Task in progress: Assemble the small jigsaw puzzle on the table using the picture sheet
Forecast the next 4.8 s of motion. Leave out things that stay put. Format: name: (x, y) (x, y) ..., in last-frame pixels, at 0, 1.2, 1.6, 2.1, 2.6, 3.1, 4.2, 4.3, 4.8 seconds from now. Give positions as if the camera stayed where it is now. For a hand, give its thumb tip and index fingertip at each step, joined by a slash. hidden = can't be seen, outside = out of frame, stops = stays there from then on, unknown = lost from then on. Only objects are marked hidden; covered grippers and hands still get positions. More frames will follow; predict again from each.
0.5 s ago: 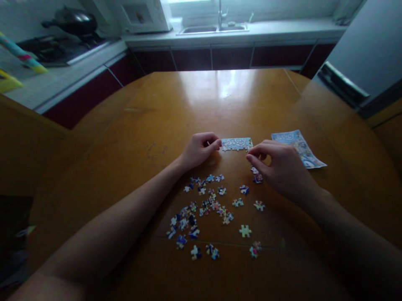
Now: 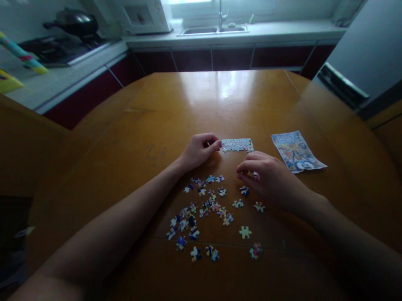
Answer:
pale yellow patterned puzzle piece: (259, 207) (259, 207) (259, 207) (259, 207) (253, 189) (246, 171) (238, 159) (238, 159) (231, 150)
left hand: (222, 143)/(221, 149) (222, 143)/(221, 149) (222, 143)/(221, 149) (222, 144)/(220, 149) (222, 144)/(220, 149) (222, 144)/(220, 150) (237, 167)/(238, 157) (237, 167)/(238, 157) (230, 155)/(233, 149)
right hand: (240, 175)/(239, 179) (251, 156)/(246, 158) (263, 148)/(259, 149) (259, 172)/(258, 178) (260, 204)/(253, 208) (249, 172)/(242, 173) (240, 159)/(241, 161) (240, 159)/(241, 161) (279, 128)/(274, 128)

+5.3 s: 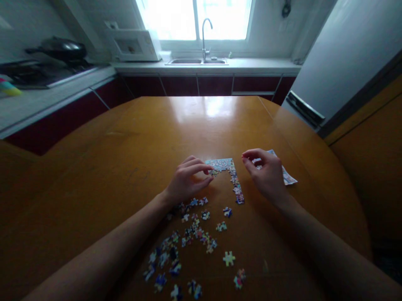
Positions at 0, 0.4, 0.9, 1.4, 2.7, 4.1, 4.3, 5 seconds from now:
pale yellow patterned puzzle piece: (214, 173) (216, 175) (218, 174) (225, 171) stops
right hand: (245, 159)/(242, 158) (225, 180)/(222, 179) (224, 177)/(222, 177) (228, 172)/(227, 172) (226, 173)/(228, 175) (239, 167)/(231, 169) (239, 167)/(230, 170) (237, 171)/(227, 174)

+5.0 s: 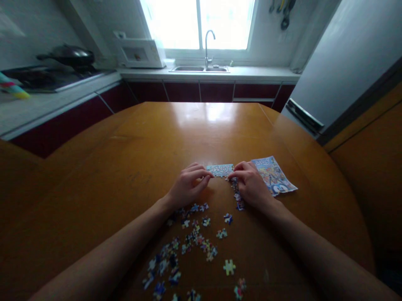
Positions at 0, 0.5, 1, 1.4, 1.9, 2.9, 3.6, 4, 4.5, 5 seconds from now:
left hand: (210, 178)/(214, 179) (210, 177)/(214, 179) (207, 173)/(210, 176) (205, 170)/(208, 175) (205, 171)/(207, 174) (204, 170)/(207, 174) (199, 165)/(203, 169) stops
right hand: (238, 177)/(228, 179) (240, 177)/(227, 179) (242, 173)/(233, 173) (241, 175)/(231, 173) (238, 181)/(225, 178) (239, 180)/(226, 176) (239, 182)/(226, 179) (239, 181)/(227, 179) (241, 178)/(229, 171) (236, 177)/(229, 173)

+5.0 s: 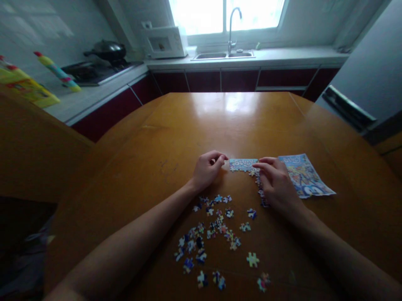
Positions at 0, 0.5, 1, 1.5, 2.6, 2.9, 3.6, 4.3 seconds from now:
pink and green puzzle piece: (263, 282) (263, 282) (263, 282) (263, 282) (250, 208) (248, 170) stops
left hand: (224, 157)/(228, 161) (224, 157)/(228, 161) (224, 157)/(228, 161) (225, 156)/(228, 160) (227, 158)/(230, 162) (237, 171)/(241, 166) (239, 176)/(245, 168) (239, 175)/(243, 170)
right hand: (261, 172)/(253, 167) (266, 169)/(259, 165) (268, 169)/(260, 166) (260, 179)/(253, 175) (256, 208)/(258, 214) (256, 171)/(252, 174) (256, 168)/(250, 168) (264, 168)/(251, 168)

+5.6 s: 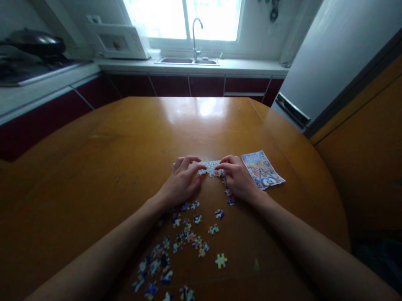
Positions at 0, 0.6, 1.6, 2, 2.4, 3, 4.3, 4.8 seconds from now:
light green puzzle piece: (221, 261) (221, 261) (221, 261) (221, 261) (221, 261) (221, 261) (215, 182) (210, 177)
left hand: (200, 176)/(206, 169) (198, 175)/(207, 170) (191, 173)/(202, 169) (192, 171)/(200, 167) (187, 170)/(196, 165) (187, 170)/(196, 165) (207, 183)/(209, 178) (207, 183)/(208, 183)
right hand: (226, 171)/(214, 171) (221, 173)/(211, 175) (226, 170)/(215, 171) (226, 169)/(216, 170) (225, 170)/(217, 170) (224, 171)/(218, 170) (217, 181)/(217, 184) (217, 176)/(213, 177)

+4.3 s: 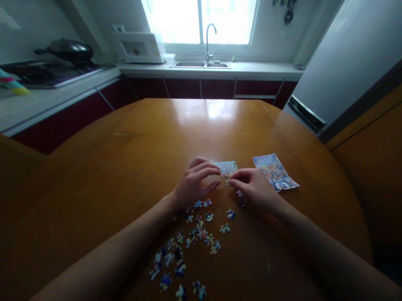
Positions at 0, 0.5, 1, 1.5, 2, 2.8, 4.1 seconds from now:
light green puzzle piece: (228, 181) (223, 177) (221, 176) stops
left hand: (220, 182)/(222, 177) (220, 182)/(221, 182) (218, 177)/(219, 178) (217, 177)/(220, 177) (208, 173)/(221, 172) (199, 172)/(213, 169) (199, 169)/(211, 166)
right hand: (230, 181)/(229, 184) (230, 175)/(226, 176) (237, 172)/(232, 170) (236, 172)/(231, 170) (239, 172)/(231, 171) (239, 173)/(230, 170) (235, 179)/(230, 176)

